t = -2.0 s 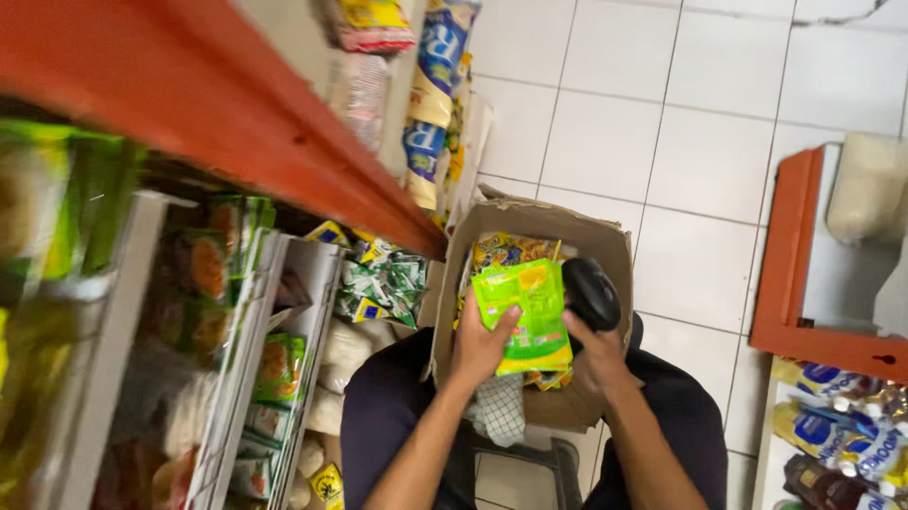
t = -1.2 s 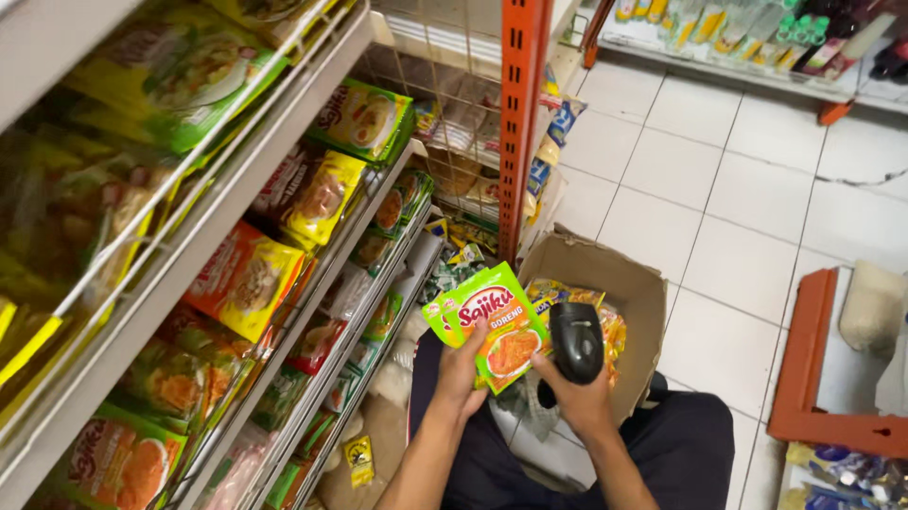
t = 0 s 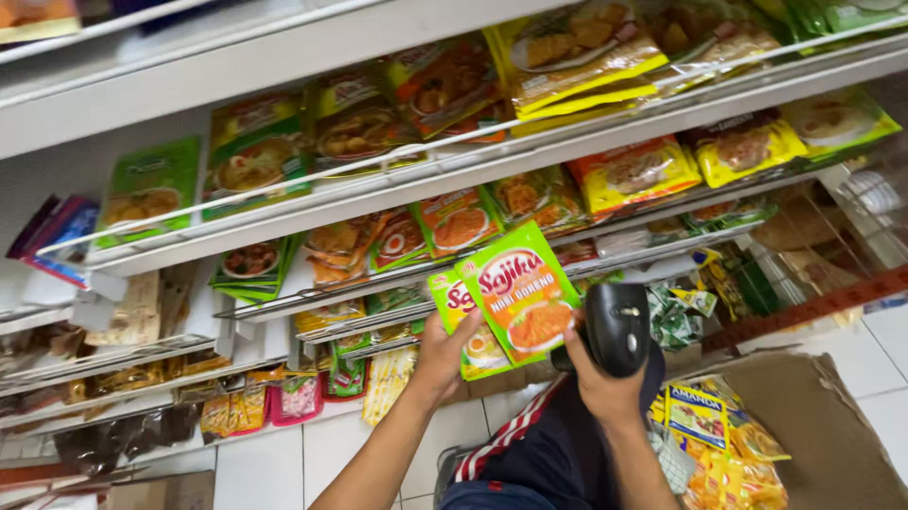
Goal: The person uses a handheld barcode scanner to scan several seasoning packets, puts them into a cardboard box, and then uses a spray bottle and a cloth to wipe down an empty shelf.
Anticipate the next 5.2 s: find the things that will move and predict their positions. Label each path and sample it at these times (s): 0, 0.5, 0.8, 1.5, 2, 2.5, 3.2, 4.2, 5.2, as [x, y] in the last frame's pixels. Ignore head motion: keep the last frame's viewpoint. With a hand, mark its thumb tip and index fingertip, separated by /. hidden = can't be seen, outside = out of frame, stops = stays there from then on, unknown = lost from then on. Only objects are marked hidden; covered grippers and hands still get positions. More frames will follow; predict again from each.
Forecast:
black barcode scanner: [616, 329] [529, 247] [507, 279] [641, 357] outside outside outside outside outside
green and orange Sajiku fried rice packet: [522, 293] [472, 226] [455, 217] stops
green Sajiku chicken soup packet: [467, 323] [422, 312] [430, 315] [533, 309] [837, 266] outside [677, 214] stops
green checkered cloth: [671, 460] [671, 460] [671, 460] [671, 460] hidden hidden hidden [730, 470] outside
left hand: [477, 315]/[482, 301] [398, 313]/[401, 297] [403, 320]/[409, 303] [522, 321]/[525, 312] [838, 273]/[821, 243] outside [879, 246]/[904, 175] [696, 454]/[695, 426] [707, 422]/[712, 414]
right hand: [569, 335]/[586, 314] [492, 264]/[511, 252] [477, 287]/[505, 261] [602, 355]/[616, 322] [835, 331]/outside outside outside outside outside

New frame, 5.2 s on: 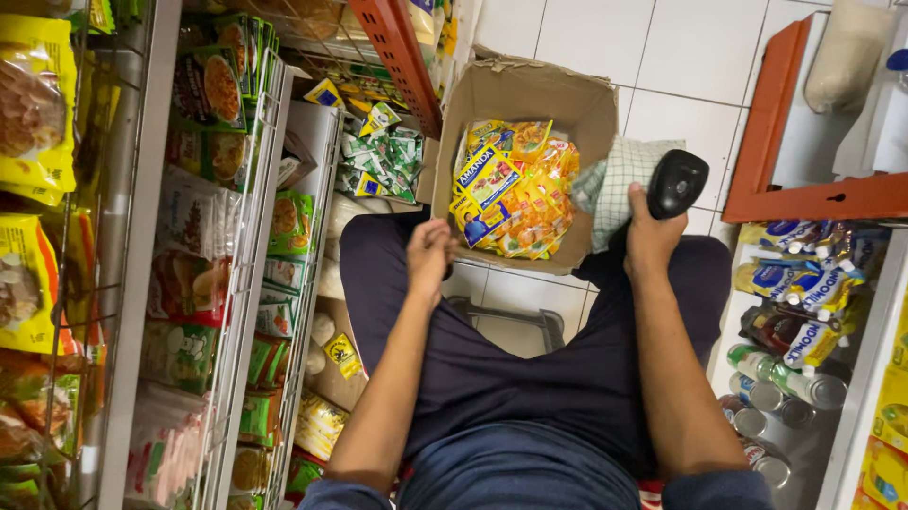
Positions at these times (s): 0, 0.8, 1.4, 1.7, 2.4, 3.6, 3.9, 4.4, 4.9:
black barcode scanner: [675, 184] [439, 452] stops
green checkered cloth: [619, 184] [541, 172] stops
open cardboard box of packets: [522, 170] [522, 170] [526, 196] [501, 231] [513, 222] [521, 313] [500, 390] [445, 495] [426, 499]
left hand: [445, 234]/[444, 223] [510, 266]/[503, 249] [472, 235]/[441, 210] [447, 237]/[428, 239] [433, 234]/[432, 232] [518, 425]/[528, 435] outside outside outside
right hand: [634, 186]/[643, 188] [537, 233]/[545, 219] [569, 222]/[601, 190] [558, 240]/[569, 247] [589, 231]/[595, 234] [545, 240]/[549, 232] [482, 335]/[490, 318] outside/[358, 488] [345, 507]/outside

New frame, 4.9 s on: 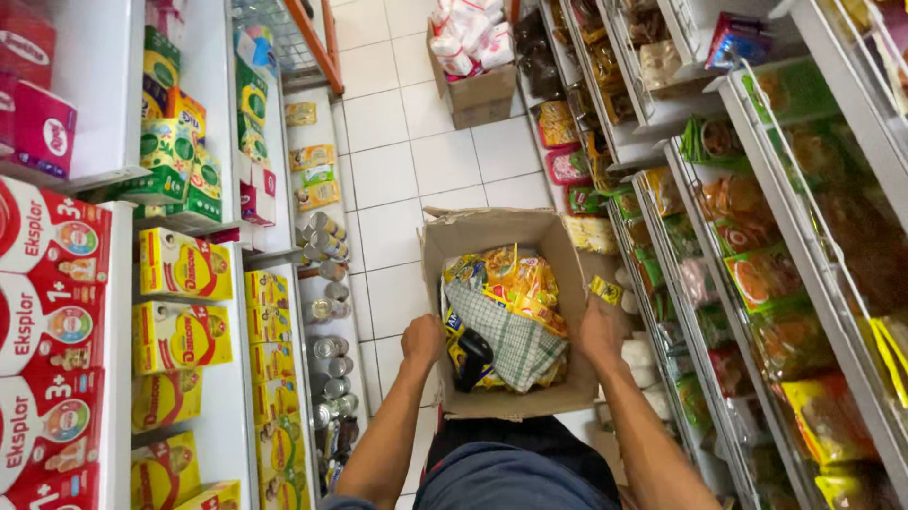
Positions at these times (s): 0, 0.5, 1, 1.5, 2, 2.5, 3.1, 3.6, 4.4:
green checkered cloth: [506, 334] [506, 334] [506, 334] [506, 334] [561, 304] [558, 289] [529, 316] [529, 323] [606, 218]
open cardboard box of packets: [506, 313] [515, 310] [557, 301] [561, 286] [547, 277] stops
yellow and blue Amanda packet: hidden hidden hidden hidden hidden [522, 282] [522, 282] [527, 285] [547, 212]
left hand: [437, 320]/[433, 335] [449, 306]/[446, 319] [494, 306]/[486, 317] [503, 305]/[486, 273] [507, 304]/[503, 286] [504, 286]/[512, 270] [501, 299]/[514, 291] [512, 290]/[517, 284] [542, 216]/[558, 217]
right hand: [583, 320]/[590, 303] [604, 321]/[600, 286] [649, 306]/[646, 282] [638, 291]/[661, 259] [555, 333]/[557, 324] [572, 315]/[594, 317] [525, 341]/[540, 345] [525, 344]/[538, 350] [521, 247]/[538, 211]

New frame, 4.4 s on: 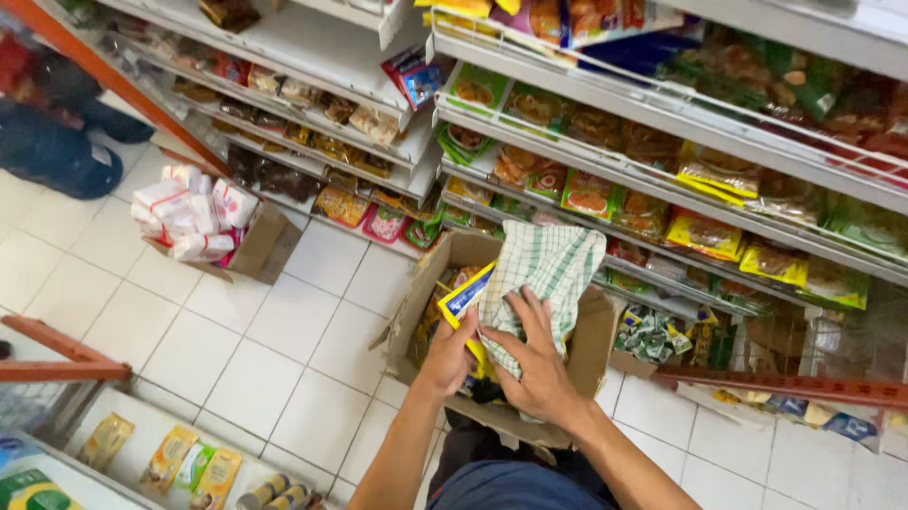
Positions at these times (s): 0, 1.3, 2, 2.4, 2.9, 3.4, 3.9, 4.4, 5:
black barcode scanner: [510, 376] [510, 376] [510, 376] [510, 376] [482, 374] [476, 376] [520, 342] [558, 348] [528, 343]
green checkered cloth: [539, 283] [587, 368] [566, 357] [603, 313] [551, 312] stops
yellow and blue Amanda packet: [468, 305] [490, 324] [482, 334] [494, 350] [430, 374] [424, 383] [457, 371] [464, 358] [446, 353]
left hand: [471, 314]/[478, 298] [464, 297]/[474, 295] [480, 322]/[498, 313] [482, 336]/[504, 326] [422, 383]/[430, 367] [418, 395]/[423, 381] [449, 380]/[455, 368] [457, 361]/[466, 351] [442, 357]/[449, 347]
right hand: [500, 365]/[482, 329] [565, 342]/[571, 286] [541, 378]/[525, 340] [608, 344]/[620, 315] [486, 384]/[492, 361] [487, 395]/[486, 366] [508, 359]/[526, 339] [556, 341]/[554, 343] [515, 354]/[518, 347]

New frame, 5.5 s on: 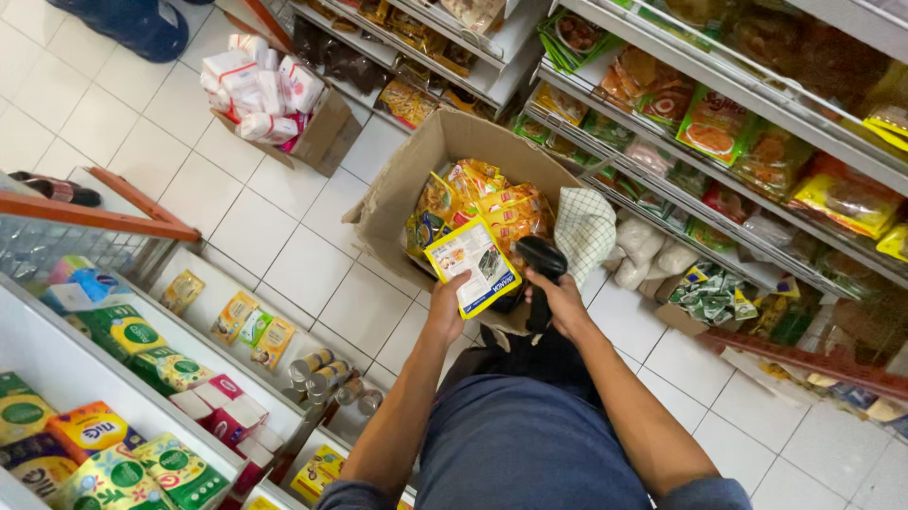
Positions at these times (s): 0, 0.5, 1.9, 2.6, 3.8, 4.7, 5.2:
black barcode scanner: [541, 265] [527, 269] outside outside hidden [478, 238] [469, 233]
green checkered cloth: [585, 231] [585, 231] [585, 231] [585, 231] [585, 231] [585, 231] [556, 215]
yellow and blue Amanda packet: [474, 268] [465, 255] [859, 148] hidden hidden hidden hidden
left hand: [468, 273]/[474, 263] [462, 273]/[463, 256] outside unknown
right hand: [528, 273]/[528, 273] [521, 301]/[521, 283] outside unknown

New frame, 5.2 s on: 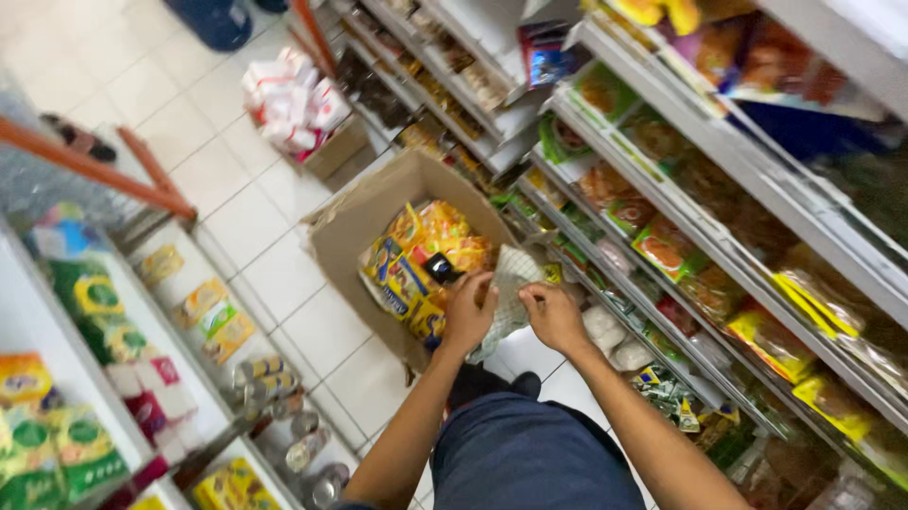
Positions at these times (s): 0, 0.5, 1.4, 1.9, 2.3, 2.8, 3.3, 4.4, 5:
green checkered cloth: [508, 290] [898, 506] stops
blue spray bottle: outside outside [900, 128] [791, 387] [713, 363] [702, 386] [718, 369] [757, 412] [749, 405]
beige cleaning cloth: outside outside outside [852, 295] [800, 305] [782, 300] [786, 306] [796, 376] [791, 385]
left hand: [496, 292]/[487, 275] outside outside [880, 398]/[827, 336] [760, 318]/[735, 298] [743, 363]/[715, 340] [788, 353]/[757, 327] [800, 315]/[824, 336] [880, 405]/[832, 390]
right hand: [521, 296]/[521, 297] outside outside outside outside [869, 267]/outside [828, 301]/[830, 278] [859, 395]/[855, 354] [863, 392]/[854, 368]

